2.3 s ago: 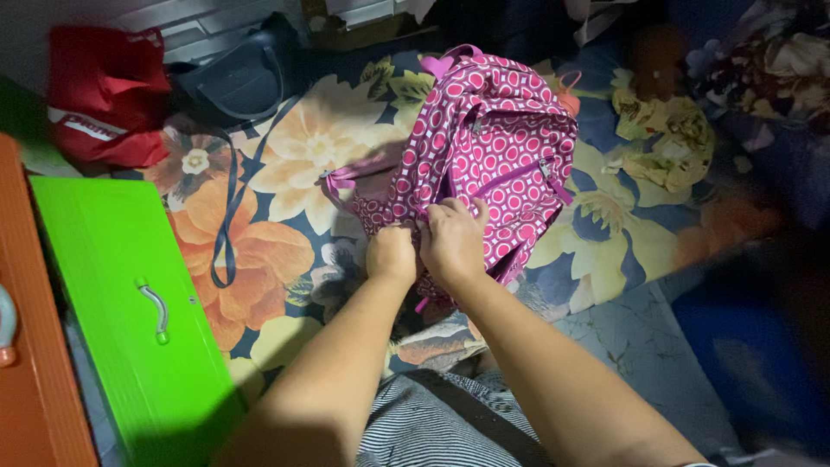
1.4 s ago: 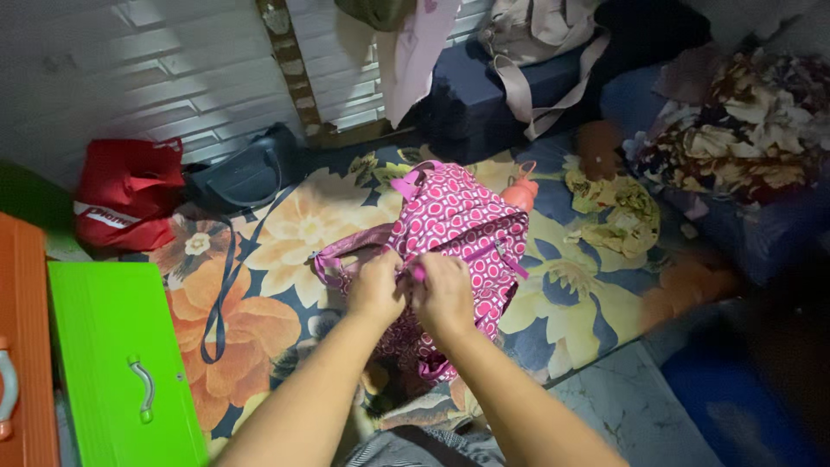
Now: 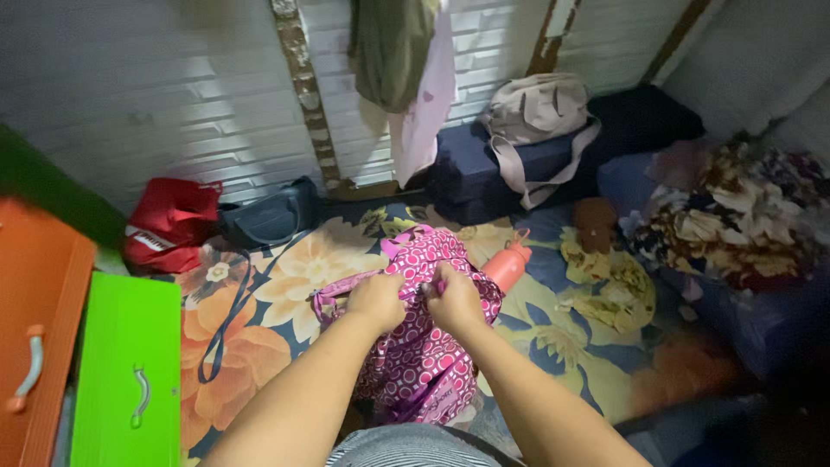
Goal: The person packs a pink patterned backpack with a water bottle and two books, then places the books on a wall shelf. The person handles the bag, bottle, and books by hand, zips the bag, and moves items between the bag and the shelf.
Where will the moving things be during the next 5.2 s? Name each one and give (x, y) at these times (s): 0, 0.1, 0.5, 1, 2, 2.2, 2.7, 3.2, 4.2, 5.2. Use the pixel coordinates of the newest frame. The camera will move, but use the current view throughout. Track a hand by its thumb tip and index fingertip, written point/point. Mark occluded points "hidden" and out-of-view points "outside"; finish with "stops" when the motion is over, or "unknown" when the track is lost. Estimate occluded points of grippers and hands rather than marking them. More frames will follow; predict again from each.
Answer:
pink patterned backpack: (421, 324) (423, 328) (423, 328) (420, 329) (413, 330) (415, 327) (411, 320) (413, 299) (405, 307) (396, 296)
left hand: (400, 304)/(399, 290) (401, 305)/(401, 289) (404, 305)/(405, 284) (401, 298)/(394, 286) (372, 307)/(364, 291) (371, 305)/(361, 295) (360, 314)/(348, 303) (367, 276)/(367, 263) (370, 294)/(351, 261) (399, 314)/(400, 296)
right hand: (424, 287)/(438, 284) (425, 283)/(438, 279) (430, 276)/(443, 271) (435, 269)/(435, 259) (450, 340)/(447, 322) (441, 369)/(434, 353) (464, 296)/(474, 267) (477, 260)/(480, 259) (450, 277)/(449, 267) (397, 364)/(404, 360)

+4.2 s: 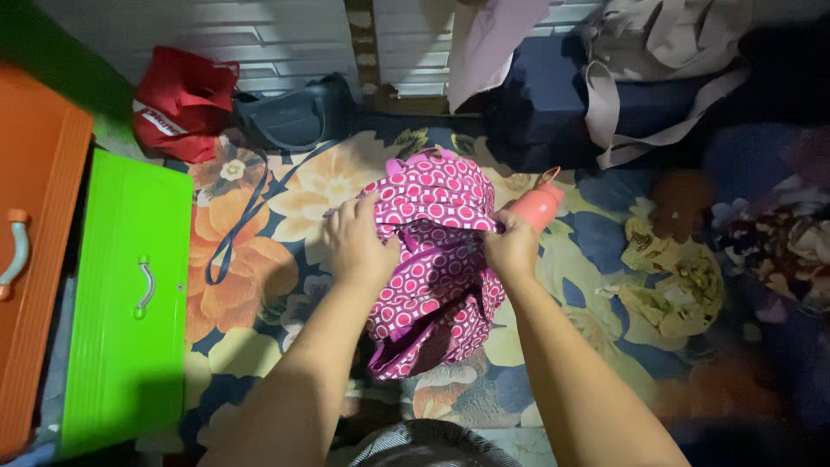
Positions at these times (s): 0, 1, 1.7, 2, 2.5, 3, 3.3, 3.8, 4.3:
pink patterned backpack: (431, 259) (422, 245) (426, 247) (423, 237) (425, 234) (429, 233) (431, 237) (421, 233) (432, 235)
left hand: (392, 239)/(375, 197) (423, 267)/(427, 247) (416, 286)/(415, 279) (423, 267)/(420, 262) (425, 260)/(418, 262) (432, 272)/(423, 271) (433, 284)/(426, 280) (433, 276)/(429, 272) (437, 272)/(432, 270)
right hand: (489, 231)/(491, 219) (411, 319)/(419, 316) (452, 327)/(466, 310) (471, 312)/(483, 301) (474, 315)/(473, 295) (462, 316)/(476, 294) (479, 349)/(480, 308) (487, 307)/(473, 300) (478, 294)/(476, 296)

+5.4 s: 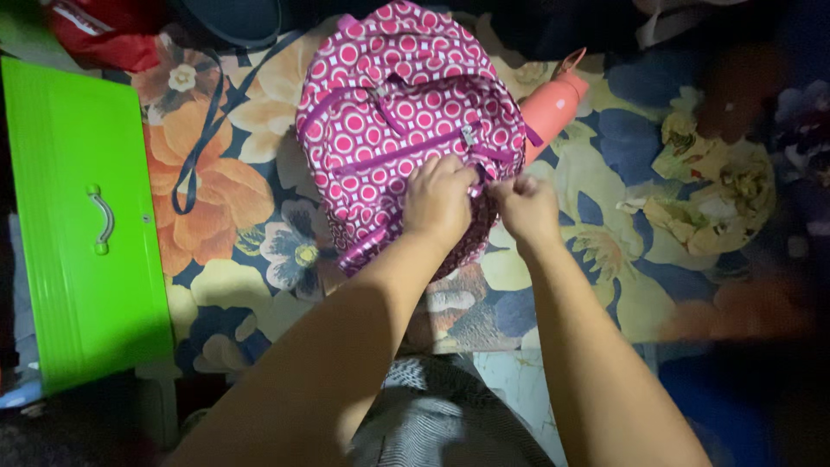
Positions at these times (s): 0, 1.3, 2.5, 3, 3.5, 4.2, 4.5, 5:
pink patterned backpack: (409, 132) (380, 154) (395, 131) (392, 138) (397, 138) (400, 142) (398, 147) (408, 175)
left hand: (465, 194)/(474, 182) (460, 175)/(454, 176) (459, 187)/(453, 187) (476, 190)/(472, 192) (468, 190)/(462, 193) (485, 222)/(487, 222) (480, 220)/(479, 220) (342, 138)/(334, 117)
right hand: (493, 184)/(495, 193) (475, 195)/(473, 174) (484, 200)/(480, 185) (480, 207)/(493, 202) (486, 204)/(499, 203) (503, 230)/(504, 220) (497, 228)/(498, 218) (494, 225)/(495, 210)

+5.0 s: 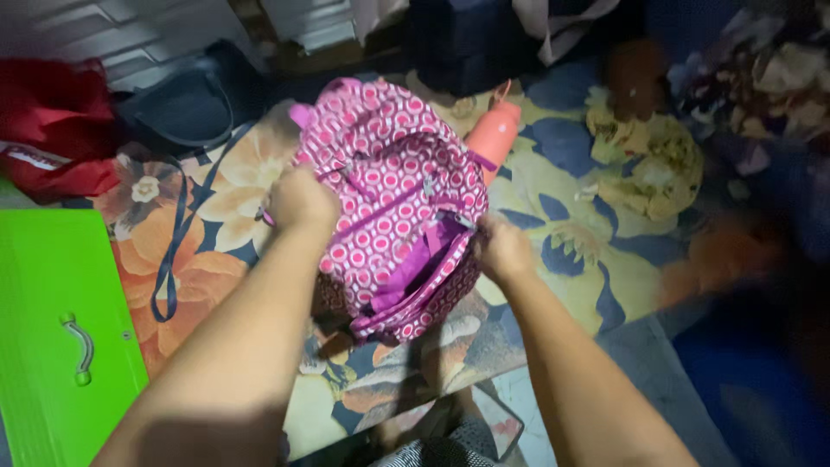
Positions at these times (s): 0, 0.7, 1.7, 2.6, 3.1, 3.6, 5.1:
pink patterned backpack: (389, 208) (433, 156) (396, 149) (394, 167) (390, 168) (387, 176) (380, 183)
left hand: (323, 189)/(312, 173) (416, 42)/(413, 16) (465, 213)/(461, 190) (446, 226)/(439, 227) (464, 243)/(461, 240) (457, 257)/(451, 249) (439, 225)/(430, 233)
right hand: (477, 234)/(475, 220) (491, 205)/(495, 204) (460, 210)/(465, 207) (452, 243)/(463, 232) (464, 253)/(473, 254) (460, 266)/(477, 269) (460, 262)/(474, 254)

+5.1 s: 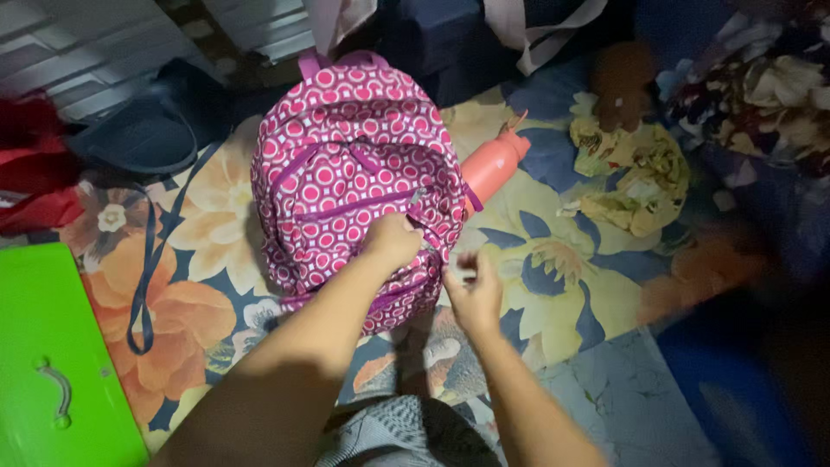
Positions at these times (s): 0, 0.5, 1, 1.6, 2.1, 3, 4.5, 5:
pink patterned backpack: (359, 192) (342, 185) (340, 181) (343, 188) (343, 187) (375, 195) (344, 190) (348, 193)
left hand: (423, 232)/(414, 241) (423, 244)/(413, 239) (430, 266)/(420, 265) (427, 271)/(422, 278) (424, 269)/(418, 271) (311, 309)/(311, 286) (316, 295)/(315, 276) (310, 296)/(319, 288)
right hand: (445, 269)/(460, 261) (421, 267)/(433, 266) (426, 265)/(429, 257) (423, 269)/(429, 273) (432, 275)/(434, 273) (351, 304)/(362, 278) (314, 283)/(319, 278) (324, 272)/(329, 268)

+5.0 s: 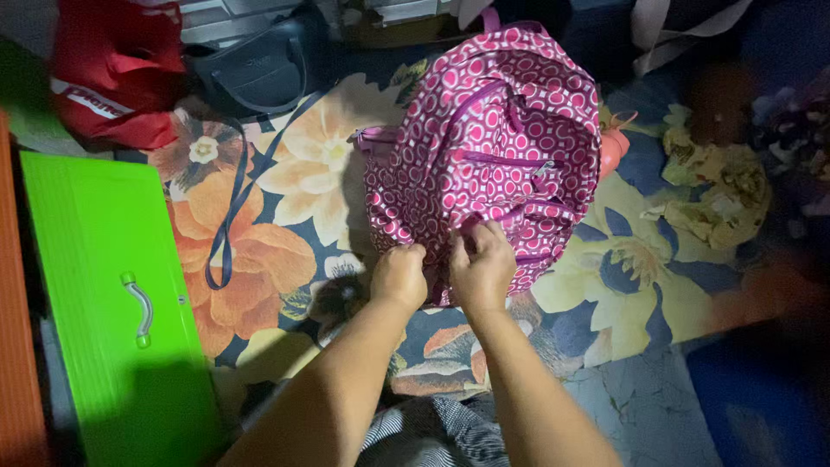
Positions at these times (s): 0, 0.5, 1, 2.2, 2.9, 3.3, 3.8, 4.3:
left hand: (412, 263)/(421, 257) (424, 272)/(420, 263) (444, 256)/(430, 250) (418, 252)/(417, 255) (421, 279)/(418, 271) (419, 275)/(414, 265) (476, 229)/(472, 223) (454, 249)/(458, 236)
right hand: (457, 239)/(463, 237) (466, 243)/(484, 247) (438, 290)/(435, 279) (443, 270)/(443, 275) (437, 269)/(441, 260) (492, 231)/(499, 234) (485, 228)/(493, 231) (533, 228)/(539, 233)

